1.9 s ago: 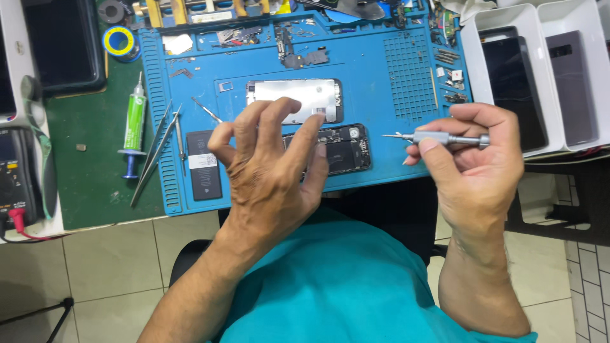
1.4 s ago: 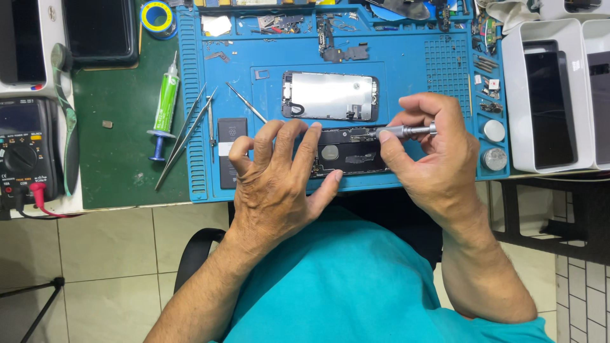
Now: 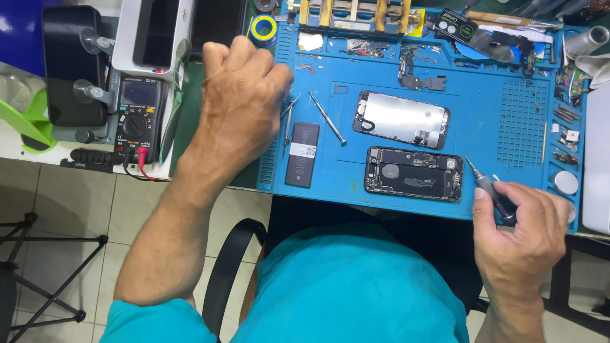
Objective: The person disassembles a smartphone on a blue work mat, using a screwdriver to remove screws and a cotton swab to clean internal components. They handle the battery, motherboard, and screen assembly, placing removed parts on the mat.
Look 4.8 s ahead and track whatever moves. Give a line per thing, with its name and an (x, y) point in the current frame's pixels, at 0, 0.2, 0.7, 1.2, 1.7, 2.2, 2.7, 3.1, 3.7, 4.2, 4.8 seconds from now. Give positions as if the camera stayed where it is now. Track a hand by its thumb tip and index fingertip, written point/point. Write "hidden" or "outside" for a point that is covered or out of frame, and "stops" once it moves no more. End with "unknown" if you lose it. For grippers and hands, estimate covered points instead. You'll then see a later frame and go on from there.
thin silver screwdriver: (288, 127) (307, 131) (370, 144) (466, 164) (463, 156) (456, 154) (458, 153) hidden hidden hidden hidden
left hand: (274, 80)/(275, 89) (270, 122)/(276, 129) (289, 102)/(278, 114) (472, 164)/(452, 166) (436, 163)/(426, 161) (403, 179)/(395, 152) stops
right hand: (482, 187)/(500, 187) (480, 187)/(499, 189) (502, 192)/(519, 189) (477, 166)/(475, 160) (459, 156)/(460, 151) (453, 150)/(453, 152) (449, 151)/(450, 152) (416, 155)/(439, 164) (420, 165)/(443, 168) stops

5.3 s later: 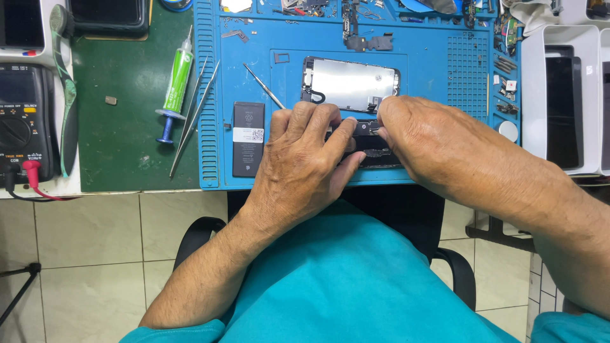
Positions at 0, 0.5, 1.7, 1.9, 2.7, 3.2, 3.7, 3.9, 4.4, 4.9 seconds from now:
thick grey precision screwdriver: hidden hidden (445, 154) (445, 154) (445, 154) (445, 154) (445, 154) (445, 154) (439, 147) (433, 140)
thin silver screwdriver: hidden hidden (509, 94) (509, 96) (502, 97) (507, 103) (515, 100) (519, 90) (477, 96) (417, 105)
left hand: (360, 154)/(348, 126) (360, 155)/(349, 123) (416, 141)/(435, 106) (432, 135)/(448, 102) (436, 130)/(438, 96) (476, 142)/(457, 91) (483, 150)/(463, 97) (481, 141)/(458, 83) (478, 144)/(495, 126) (421, 114)/(414, 119)
right hand: (382, 137)/(401, 140) (385, 133)/(402, 135) (497, 88)/(500, 97) (500, 91)/(503, 98) (493, 91)/(497, 99) (490, 96)/(494, 107) (502, 93)/(505, 102) (505, 84)/(507, 90) (483, 145)/(485, 151) (439, 146)/(450, 137)

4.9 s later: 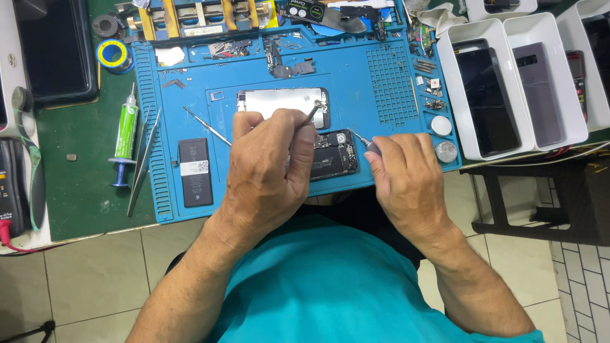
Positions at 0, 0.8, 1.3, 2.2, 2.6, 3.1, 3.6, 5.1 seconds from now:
thick grey precision screwdriver: (372, 147) (403, 96) (404, 84) (391, 72) (399, 84) (411, 102) (425, 122) (353, 138)
thin silver screwdriver: (305, 122) (294, 124) (289, 130) (275, 135) (265, 137) (257, 141) (233, 142) (183, 160)
left hand: (309, 129)/(308, 134) (296, 135)/(297, 118) (289, 138)/(291, 132) (272, 143)/(275, 135) (263, 148)/(264, 137) (254, 151)/(257, 142) (221, 154)/(226, 136) (309, 166)/(293, 139)
right hand: (368, 152)/(376, 142) (400, 101)/(401, 88) (406, 90)/(401, 72) (396, 71)/(390, 64) (393, 69)/(397, 70) (392, 64)/(390, 56) (406, 133)/(419, 102) (336, 137)/(338, 118)

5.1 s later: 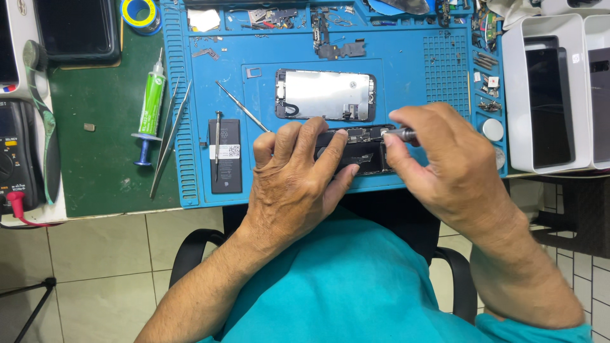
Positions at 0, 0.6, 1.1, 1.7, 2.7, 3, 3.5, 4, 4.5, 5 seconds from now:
thick grey precision screwdriver: (400, 135) (388, 132) (392, 131) (405, 126) (400, 121) (398, 118) (389, 123) (398, 122) (407, 122) (407, 122)
right hand: (389, 135)/(397, 115) (385, 143)/(373, 100) (381, 153)/(381, 114) (401, 130)/(401, 118) (376, 132)/(404, 126) (380, 135)/(385, 102) (373, 143)/(397, 132) (373, 132)/(408, 135) (387, 124)/(380, 100) (400, 126)/(397, 118)

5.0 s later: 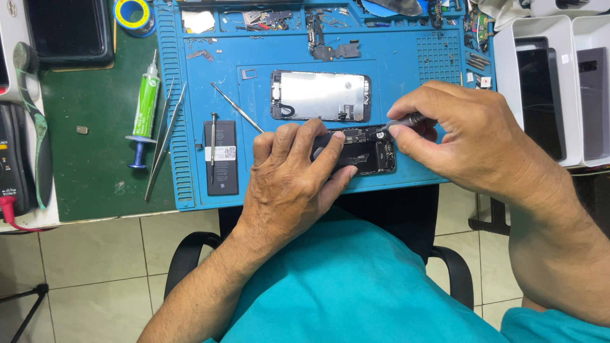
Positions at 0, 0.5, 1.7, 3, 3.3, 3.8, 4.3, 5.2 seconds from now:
thick grey precision screwdriver: (402, 122) (469, 76) (445, 126) (416, 133) (415, 133) (412, 133) (409, 132) (394, 128)
left hand: (351, 164)/(338, 135) (369, 155)/(353, 133) (346, 122)/(379, 94) (354, 164)/(362, 133) (344, 161)/(366, 132) (348, 164)/(364, 131) (387, 181)/(362, 186) (443, 237)/(390, 189)
right hand: (396, 126)/(393, 118) (454, 64)/(462, 65) (428, 119)/(434, 118) (398, 130)/(404, 130) (370, 132)/(408, 141) (378, 131)/(388, 131) (387, 138)/(386, 126) (392, 137)/(387, 117)

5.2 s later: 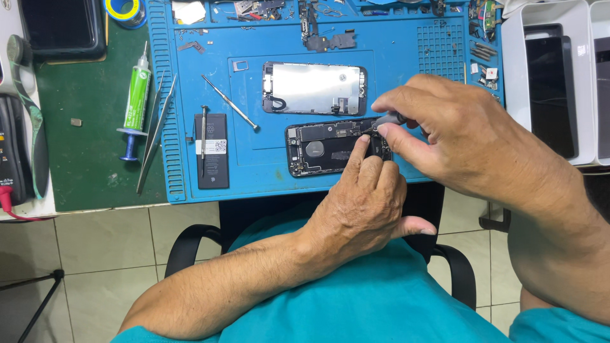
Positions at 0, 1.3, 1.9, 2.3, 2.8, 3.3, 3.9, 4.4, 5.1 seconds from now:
thick grey precision screwdriver: (389, 120) (384, 124) (385, 123) (393, 121) (483, 73) (489, 73) (510, 76) (446, 134) (442, 135)
left hand: (439, 235)/(385, 183) (433, 247)/(382, 184) (430, 243)/(381, 186) (429, 241)/(382, 185) (418, 195)/(378, 187) (391, 97)/(408, 73) (405, 91)/(425, 72) (353, 122)/(346, 129) (359, 147)/(353, 128)
right hand: (386, 130)/(381, 108) (391, 133)/(377, 116) (387, 131)/(382, 114) (398, 125)/(389, 111) (469, 67)/(472, 58) (474, 66)/(477, 64) (500, 68)/(504, 61) (444, 142)/(451, 113) (423, 135)/(455, 104)

